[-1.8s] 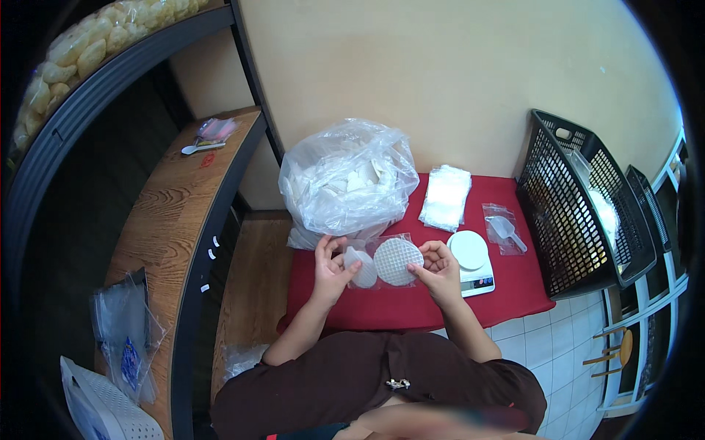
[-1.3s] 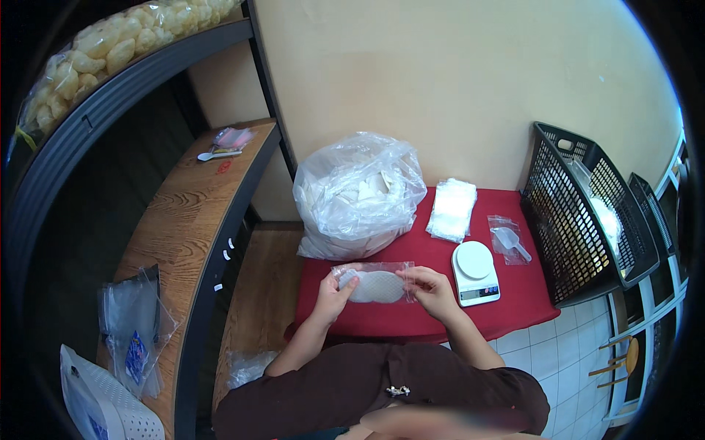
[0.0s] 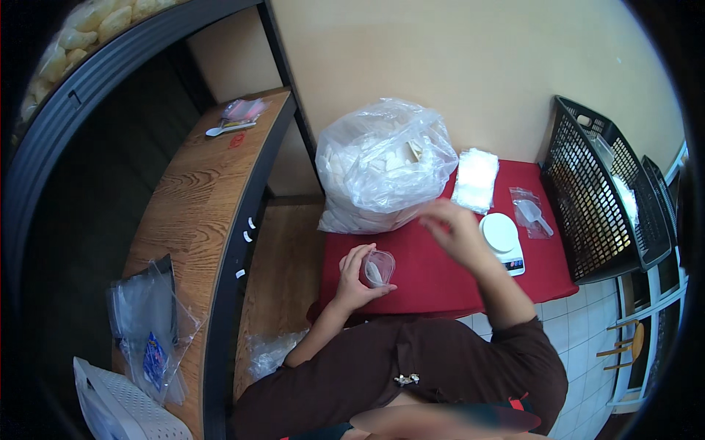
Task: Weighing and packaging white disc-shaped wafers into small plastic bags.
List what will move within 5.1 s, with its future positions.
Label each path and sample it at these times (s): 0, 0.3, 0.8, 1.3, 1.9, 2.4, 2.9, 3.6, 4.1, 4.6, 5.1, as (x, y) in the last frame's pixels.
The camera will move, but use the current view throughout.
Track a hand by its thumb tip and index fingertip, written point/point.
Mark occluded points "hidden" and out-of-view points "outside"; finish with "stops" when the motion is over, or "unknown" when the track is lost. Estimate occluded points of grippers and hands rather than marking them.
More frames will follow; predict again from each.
small clear zip bag of wafers: (377, 268) (364, 276) (349, 288) (358, 291) (383, 261) (398, 255) (385, 257) (392, 271) (446, 270) (505, 241) (493, 237)
chipped white waffle-textured wafer: hidden hidden hidden hidden (424, 164) (409, 233) (413, 249) (450, 234) (540, 230) (542, 237) (539, 238)
left hand: (393, 291)/(373, 247) (381, 296)/(358, 253) (369, 310)/(341, 265) (378, 314)/(353, 267) (401, 285)/(372, 237) (417, 270)/(383, 228) (407, 274)/(375, 234) (409, 287)/(391, 248) (461, 290)/(456, 241) (509, 262)/(526, 221) (465, 240)/(451, 214)
right hand: (424, 225)/(417, 216) (392, 159)/(387, 158) (372, 142)/(374, 138) (378, 137)/(372, 130) (445, 179)/(445, 165) (427, 243)/(430, 230) (432, 248)/(437, 229) (473, 232)/(472, 228) (549, 238)/(545, 232) (551, 252)/(547, 242) (549, 252)/(544, 242)

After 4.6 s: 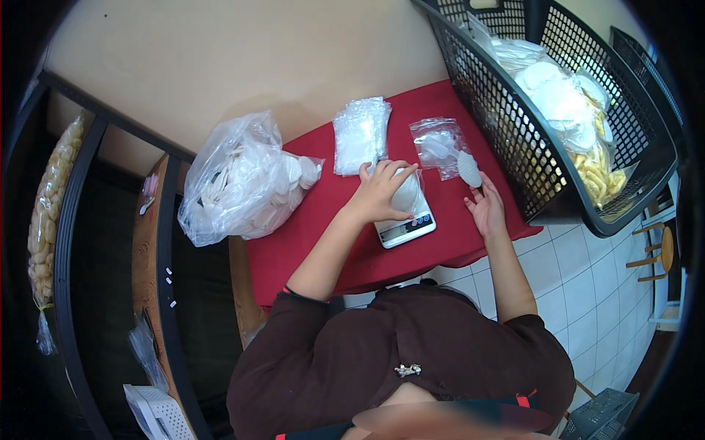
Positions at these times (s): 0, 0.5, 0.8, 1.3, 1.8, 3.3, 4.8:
small clear zip bag of wafers: (405, 194) (395, 191) (395, 191) (404, 195) (400, 192) (380, 195) (411, 188)
chipped white waffle-textured wafer: (469, 169) (464, 171) (464, 173) (463, 177) (419, 196) hidden hidden
left hand: (406, 221)/(412, 167) (356, 207)/(332, 187) (352, 214)/(331, 197) (409, 226)/(421, 174) (406, 218)/(402, 170) (356, 232)/(317, 194) (346, 228)/(335, 212)
right hand: (486, 185)/(481, 173) (482, 186)/(476, 174) (483, 186)/(476, 174) (484, 187)/(478, 175) (438, 203)/(438, 191) (395, 192)/(394, 184) (435, 187)/(439, 178)

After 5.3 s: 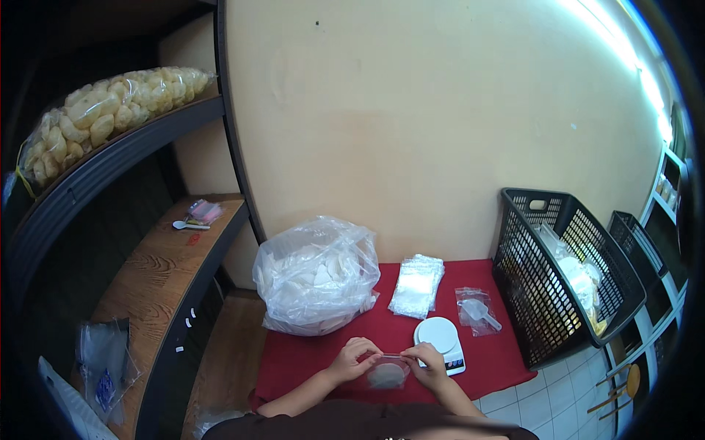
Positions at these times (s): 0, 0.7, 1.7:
left hand: (379, 360)/(381, 352) (367, 349)/(366, 347) (373, 364)/(373, 360)
right hand: (403, 360)/(405, 355) (405, 360)/(408, 346) (398, 374)/(399, 352)

